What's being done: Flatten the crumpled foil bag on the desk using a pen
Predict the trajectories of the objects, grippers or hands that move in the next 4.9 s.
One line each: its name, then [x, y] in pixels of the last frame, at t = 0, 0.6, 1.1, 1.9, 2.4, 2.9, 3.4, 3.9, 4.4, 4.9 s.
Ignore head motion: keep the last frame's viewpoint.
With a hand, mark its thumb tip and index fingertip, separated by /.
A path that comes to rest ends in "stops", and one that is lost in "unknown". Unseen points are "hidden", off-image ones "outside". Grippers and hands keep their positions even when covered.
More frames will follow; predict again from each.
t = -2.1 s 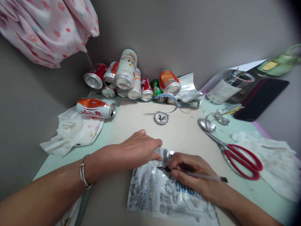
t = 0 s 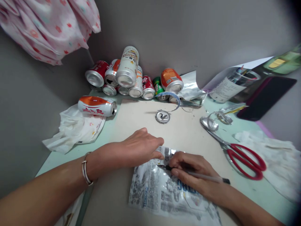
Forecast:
clear pen with black grip: [194, 174] [195, 175] [194, 174] [194, 174] [194, 174] [194, 174] [195, 174] [196, 170] [197, 163] [204, 149]
right hand: [170, 169]/[174, 175] [170, 167]/[174, 174] [170, 168]/[173, 173] [169, 168]/[173, 173] [170, 167]/[173, 173] [170, 167]/[173, 173] [169, 167]/[173, 172] [171, 164]/[176, 172] [177, 158]/[179, 163] [195, 143]/[192, 150]

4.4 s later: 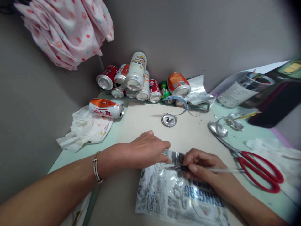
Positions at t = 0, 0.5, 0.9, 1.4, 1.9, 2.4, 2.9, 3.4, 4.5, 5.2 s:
clear pen with black grip: [206, 169] [213, 156] [207, 160] [202, 181] stops
right hand: [184, 163]/[186, 168] [204, 149]/[200, 156] [199, 153]/[195, 159] [179, 176]/[182, 181] [180, 174]/[186, 181] [181, 176]/[188, 183] [180, 175]/[186, 182] [180, 173]/[185, 181] stops

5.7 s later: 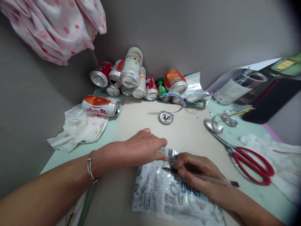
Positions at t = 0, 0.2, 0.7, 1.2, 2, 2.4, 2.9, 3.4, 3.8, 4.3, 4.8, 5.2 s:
clear pen with black grip: [199, 176] [200, 175] [204, 167] [210, 153] [209, 154] [209, 154] [208, 154] [206, 156] [206, 157] [206, 157] [205, 158] [205, 160]
right hand: [175, 169]/[180, 176] [176, 169]/[181, 176] [182, 161]/[185, 166] [198, 144]/[196, 153] [197, 145]/[195, 153] [197, 145]/[195, 153] [198, 147]/[195, 153] [196, 150]/[194, 156] [196, 150]/[193, 156] [194, 151]/[192, 156] [192, 152]/[191, 157] [189, 155]/[189, 158]

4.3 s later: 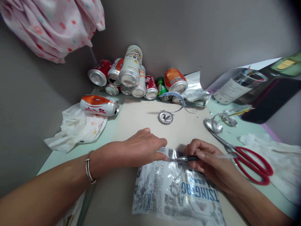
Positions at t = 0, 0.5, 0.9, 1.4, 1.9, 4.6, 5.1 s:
clear pen with black grip: [206, 158] [206, 159] [205, 160] [204, 165] [207, 155] hidden [279, 196]
right hand: [195, 151]/[192, 156] [192, 153]/[191, 157] [189, 155]/[189, 158] [183, 160]/[184, 163] [197, 148]/[194, 155] unknown

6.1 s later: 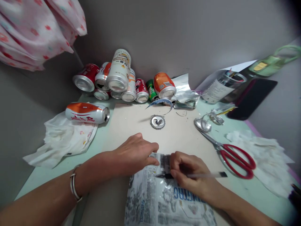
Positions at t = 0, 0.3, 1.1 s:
clear pen with black grip: [191, 176] [190, 178] [200, 155]
right hand: [168, 170]/[181, 176] [168, 171]/[180, 177] [189, 149]/[188, 154]

